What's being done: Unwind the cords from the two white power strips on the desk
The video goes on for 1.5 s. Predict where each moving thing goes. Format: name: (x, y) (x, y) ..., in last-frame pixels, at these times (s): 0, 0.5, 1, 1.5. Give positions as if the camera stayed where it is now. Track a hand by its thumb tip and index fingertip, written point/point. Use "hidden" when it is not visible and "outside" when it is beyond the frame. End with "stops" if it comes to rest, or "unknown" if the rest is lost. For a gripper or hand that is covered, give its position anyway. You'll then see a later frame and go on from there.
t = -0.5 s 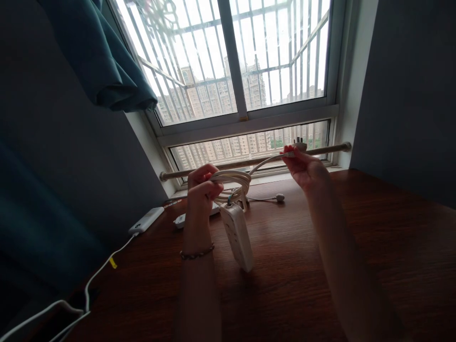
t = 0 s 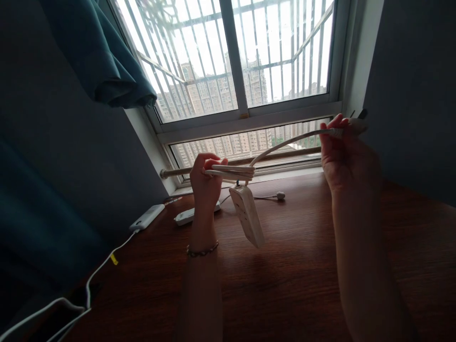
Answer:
white power strip with coiled cord: (247, 216) (243, 213) (268, 230) (190, 213)
left hand: (228, 164)/(221, 163) (229, 159)/(246, 170) (276, 192)/(278, 183) (219, 214)/(218, 196)

